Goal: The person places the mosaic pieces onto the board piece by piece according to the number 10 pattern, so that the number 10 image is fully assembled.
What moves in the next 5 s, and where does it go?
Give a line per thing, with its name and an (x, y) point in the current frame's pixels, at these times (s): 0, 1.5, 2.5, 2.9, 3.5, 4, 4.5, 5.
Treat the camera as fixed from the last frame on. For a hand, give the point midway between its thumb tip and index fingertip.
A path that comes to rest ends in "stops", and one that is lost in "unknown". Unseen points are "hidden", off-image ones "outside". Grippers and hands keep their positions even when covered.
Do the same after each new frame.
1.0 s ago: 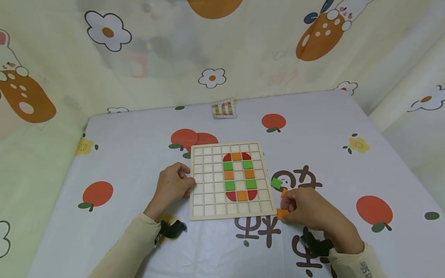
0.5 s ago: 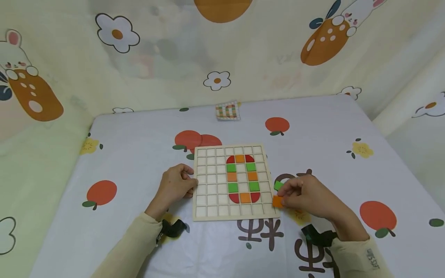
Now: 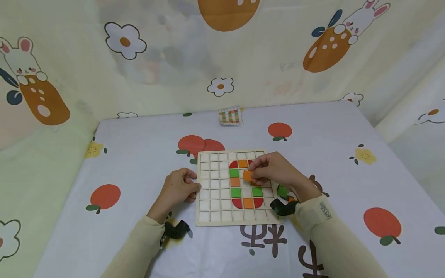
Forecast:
orange square tile: (248, 176) (204, 164) stops
green square tile: (282, 191) (282, 191) (282, 191) (282, 191) (283, 187) (270, 173) (239, 157) (219, 160)
right hand: (256, 172) (214, 159) (272, 161) (286, 187) (288, 184) (277, 167) (246, 153) (227, 155)

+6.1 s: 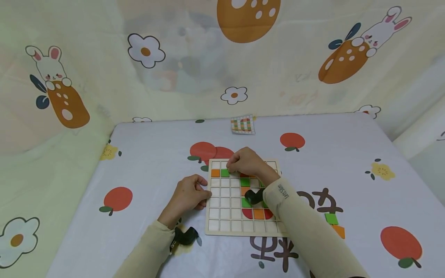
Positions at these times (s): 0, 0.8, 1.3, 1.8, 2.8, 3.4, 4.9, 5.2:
orange square tile: (304, 215) (304, 215) (304, 215) (304, 216) (246, 178) (230, 178) (225, 182) (225, 182)
right hand: (235, 167) (300, 185) (305, 210) (306, 214) (256, 175) (238, 174) (235, 177) (246, 174)

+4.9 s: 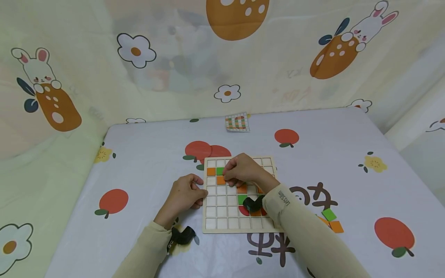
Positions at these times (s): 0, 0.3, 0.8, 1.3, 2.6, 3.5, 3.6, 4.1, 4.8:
green square tile: (329, 215) (329, 215) (329, 215) (328, 214) (280, 190) (236, 184) (234, 185) (225, 186) (222, 189)
right hand: (230, 175) (242, 171) (297, 184) (327, 206) (287, 185) (246, 180) (243, 181) (234, 182) (232, 184)

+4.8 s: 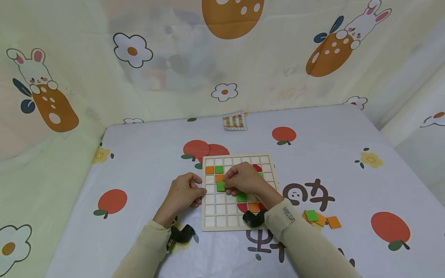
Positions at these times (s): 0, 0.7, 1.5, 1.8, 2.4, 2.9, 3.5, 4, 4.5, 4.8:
orange square tile: (306, 216) (306, 216) (306, 216) (306, 216) (306, 216) (306, 216) (308, 216) (300, 213) (269, 199) (251, 195)
green square tile: (311, 215) (311, 215) (311, 215) (311, 215) (311, 214) (314, 206) stops
right hand: (230, 182) (230, 182) (290, 190) (309, 200) (315, 212) (318, 206) (313, 216) (305, 211) (276, 194) (260, 191)

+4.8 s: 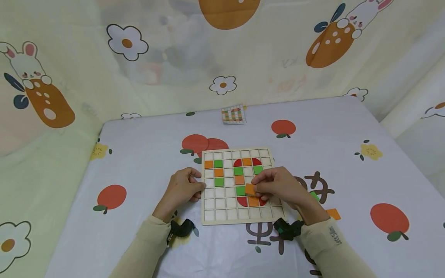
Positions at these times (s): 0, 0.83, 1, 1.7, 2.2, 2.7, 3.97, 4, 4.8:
orange square tile: (250, 189) (225, 189) (223, 190) (220, 192) stops
green square tile: (314, 197) (314, 197) (314, 197) (314, 197) (314, 197) hidden (282, 191) (278, 191) (227, 199)
right hand: (259, 185) (233, 185) (232, 185) (230, 186) (241, 182) (303, 187) (290, 188) (286, 188) (237, 194)

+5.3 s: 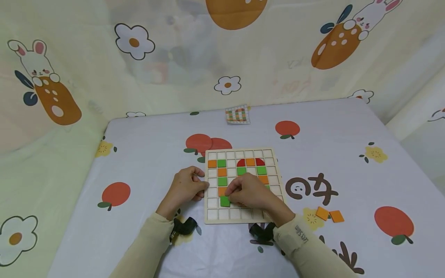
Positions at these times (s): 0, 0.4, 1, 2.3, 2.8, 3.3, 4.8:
orange square tile: (322, 213) (322, 213) (322, 213) (315, 210) (265, 200) (232, 199) (212, 203)
right hand: (234, 195) (233, 196) (241, 192) (318, 208) (274, 196) (241, 194) (221, 196)

